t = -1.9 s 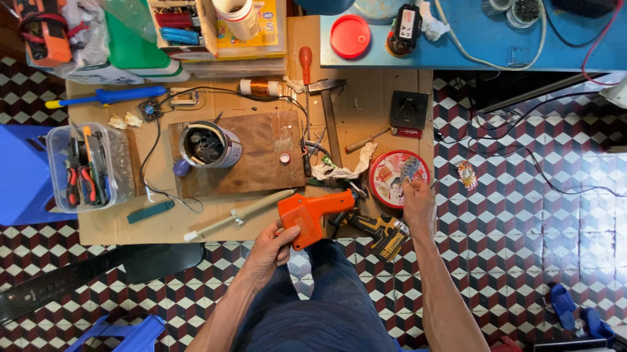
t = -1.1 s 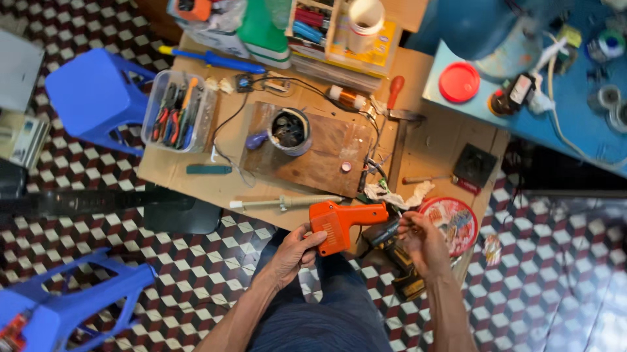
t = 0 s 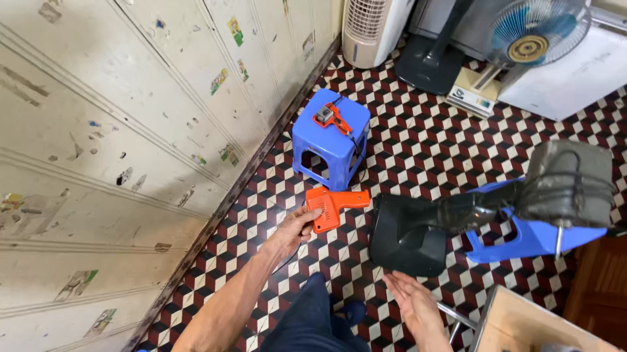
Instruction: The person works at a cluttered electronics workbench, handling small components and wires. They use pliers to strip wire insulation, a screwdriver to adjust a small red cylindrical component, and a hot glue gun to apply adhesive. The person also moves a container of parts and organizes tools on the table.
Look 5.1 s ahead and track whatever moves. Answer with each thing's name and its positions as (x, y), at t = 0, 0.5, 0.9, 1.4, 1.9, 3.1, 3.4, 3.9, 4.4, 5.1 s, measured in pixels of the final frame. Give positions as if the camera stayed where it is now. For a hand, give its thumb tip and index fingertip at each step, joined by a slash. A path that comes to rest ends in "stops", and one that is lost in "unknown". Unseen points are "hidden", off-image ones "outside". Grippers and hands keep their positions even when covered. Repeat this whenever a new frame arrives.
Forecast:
orange plastic casing half: (331, 206) (276, 179) (272, 185) (279, 193) (274, 193) (289, 161) stops
small black and red component: hidden hidden hidden hidden hidden (318, 202) (392, 209) (570, 332) outside outside
left hand: (318, 211)/(319, 213) (259, 172)/(261, 175) (258, 173)/(258, 179) (266, 180)/(264, 186) (263, 174)/(261, 181) (313, 195)/(322, 192) (388, 202)/(401, 195) (562, 316)/(571, 315) outside outside
right hand: (404, 283)/(397, 275) (309, 206)/(306, 206) (294, 196)/(293, 196) (288, 193)/(287, 192) (285, 192)/(283, 191) (330, 202)/(326, 200) (403, 223)/(403, 212) (576, 350)/(574, 335) outside outside

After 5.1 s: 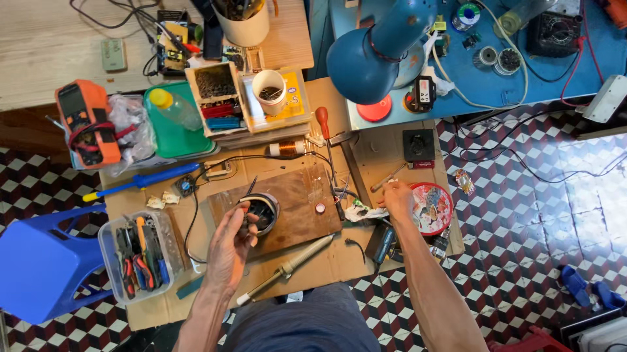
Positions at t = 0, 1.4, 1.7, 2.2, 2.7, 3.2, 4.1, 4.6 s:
round red parts tin: (428, 209) (420, 223) (396, 221) (287, 245) (269, 252) (284, 245) (287, 235) (295, 236)
red patterned tin lid with gold underside: (429, 208) (418, 224) (394, 217) (284, 243) (260, 250) (272, 242) (292, 244) (341, 218)
purple-handled screwdriver: (248, 192) (248, 192) (226, 234) (220, 221) (204, 223) stops
open metal can of dark parts: (259, 212) (259, 212) (259, 212) (230, 238) stops
left hand: (236, 214)/(247, 206) (304, 269)/(302, 278) (226, 254)/(214, 254) (214, 248)/(211, 259) (257, 280)/(240, 276) (244, 251)/(257, 252) (248, 236)/(253, 243) (246, 266)/(249, 267)
right hand: (385, 184)/(384, 188) (419, 211)/(429, 197) (414, 203)/(419, 194) (300, 232)/(307, 221) (247, 228)/(252, 217) (232, 211)/(249, 217) (279, 215)/(299, 225) (332, 227)/(344, 243)

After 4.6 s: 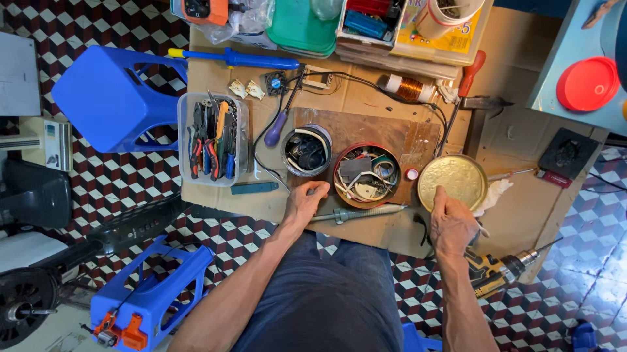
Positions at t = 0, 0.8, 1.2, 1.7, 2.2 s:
red patterned tin lid with gold underside: (452, 185) (463, 177) stops
left hand: (326, 186)/(325, 187) (372, 184)/(367, 155) (370, 174)/(361, 158) (366, 164)/(360, 161) (368, 179)/(364, 167)
right hand: (441, 192)/(442, 212) (394, 199)/(396, 189) (394, 191)/(401, 178) (401, 191)/(402, 189) (396, 198)/(395, 199)

